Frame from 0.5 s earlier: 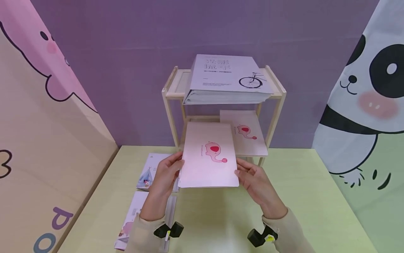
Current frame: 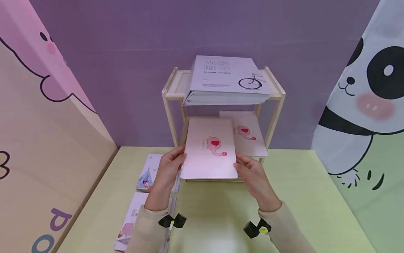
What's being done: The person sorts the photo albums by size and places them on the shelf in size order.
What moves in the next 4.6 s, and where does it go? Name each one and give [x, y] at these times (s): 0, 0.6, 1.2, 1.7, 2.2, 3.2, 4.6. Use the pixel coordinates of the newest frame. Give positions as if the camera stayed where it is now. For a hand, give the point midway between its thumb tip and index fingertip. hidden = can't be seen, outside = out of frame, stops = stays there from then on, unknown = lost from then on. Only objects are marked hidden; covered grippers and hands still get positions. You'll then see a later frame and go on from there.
pink elephant photo album: [210, 147] [210, 138] [208, 133] stops
left hand: [181, 149] [182, 142] [183, 137] [184, 136] [184, 134] [187, 135] [191, 139]
right hand: [229, 157] [227, 146] [222, 139] [220, 139] [218, 136] stops

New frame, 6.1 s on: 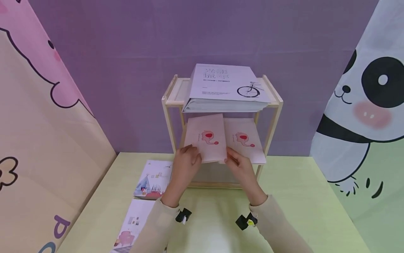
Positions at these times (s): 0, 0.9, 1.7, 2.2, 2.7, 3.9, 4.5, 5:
small album stack with pink armchair cover: [135, 225] [135, 225] [135, 225] [135, 225] [135, 225] hidden [148, 226] [149, 225]
left hand: [193, 153] [175, 170] [146, 194] [131, 207] [124, 215] unknown
right hand: [220, 152] [220, 182] [201, 209] [189, 216] [178, 222] [167, 228] stops

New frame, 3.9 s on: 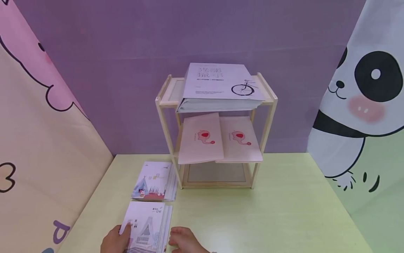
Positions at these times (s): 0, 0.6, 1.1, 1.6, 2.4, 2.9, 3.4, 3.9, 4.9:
small album stack with pink armchair cover: hidden [146, 229] [146, 228] [147, 228] [155, 226] [166, 223] [178, 220] [190, 214] [202, 206]
right hand: [165, 230] [163, 231] [165, 231] [165, 233] [172, 231] [182, 227] [192, 223] [202, 217] [214, 210]

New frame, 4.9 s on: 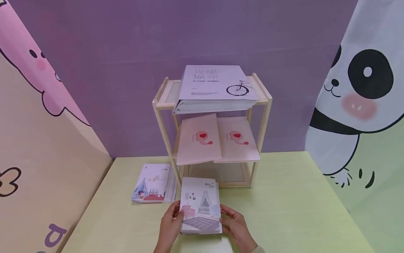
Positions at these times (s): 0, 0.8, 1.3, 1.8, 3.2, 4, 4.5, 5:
small album stack with pink armchair cover: [201, 205] [205, 195] [208, 187] [207, 182] [206, 175] stops
left hand: [178, 203] [183, 195] [187, 187] [186, 182] [184, 171] stops
right hand: [213, 210] [217, 199] [219, 193] [218, 186] [216, 178] [212, 175] stops

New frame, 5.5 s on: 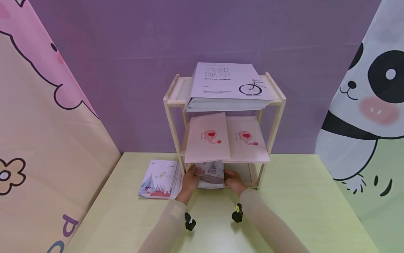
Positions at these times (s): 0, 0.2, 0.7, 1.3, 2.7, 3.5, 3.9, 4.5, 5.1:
left hand: [190, 167] [190, 168] [189, 169] [190, 173] [189, 184] [176, 190] [165, 191] [151, 192] [143, 192]
right hand: [217, 175] [215, 173] [215, 174] [216, 176] [220, 188] [209, 198] [200, 200] [192, 201] [189, 201]

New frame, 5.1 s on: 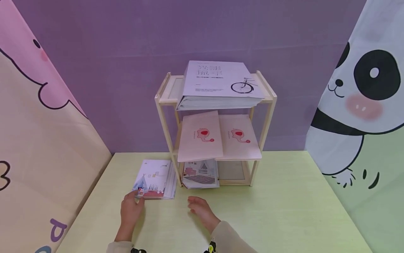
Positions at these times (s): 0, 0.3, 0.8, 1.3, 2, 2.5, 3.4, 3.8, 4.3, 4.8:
small album stack with blue tent cover: [155, 179] [155, 179] [155, 179] [154, 179] [155, 179] [155, 179] [155, 182] [154, 185] [154, 188] [156, 191]
left hand: [136, 192] [134, 192] [131, 188] [131, 187] [133, 186] [132, 186] [132, 189] [131, 193] [131, 197] [134, 201]
right hand: [183, 200] [178, 200] [174, 197] [172, 196] [171, 195] [170, 193] [172, 195] [171, 197] [171, 199] unknown

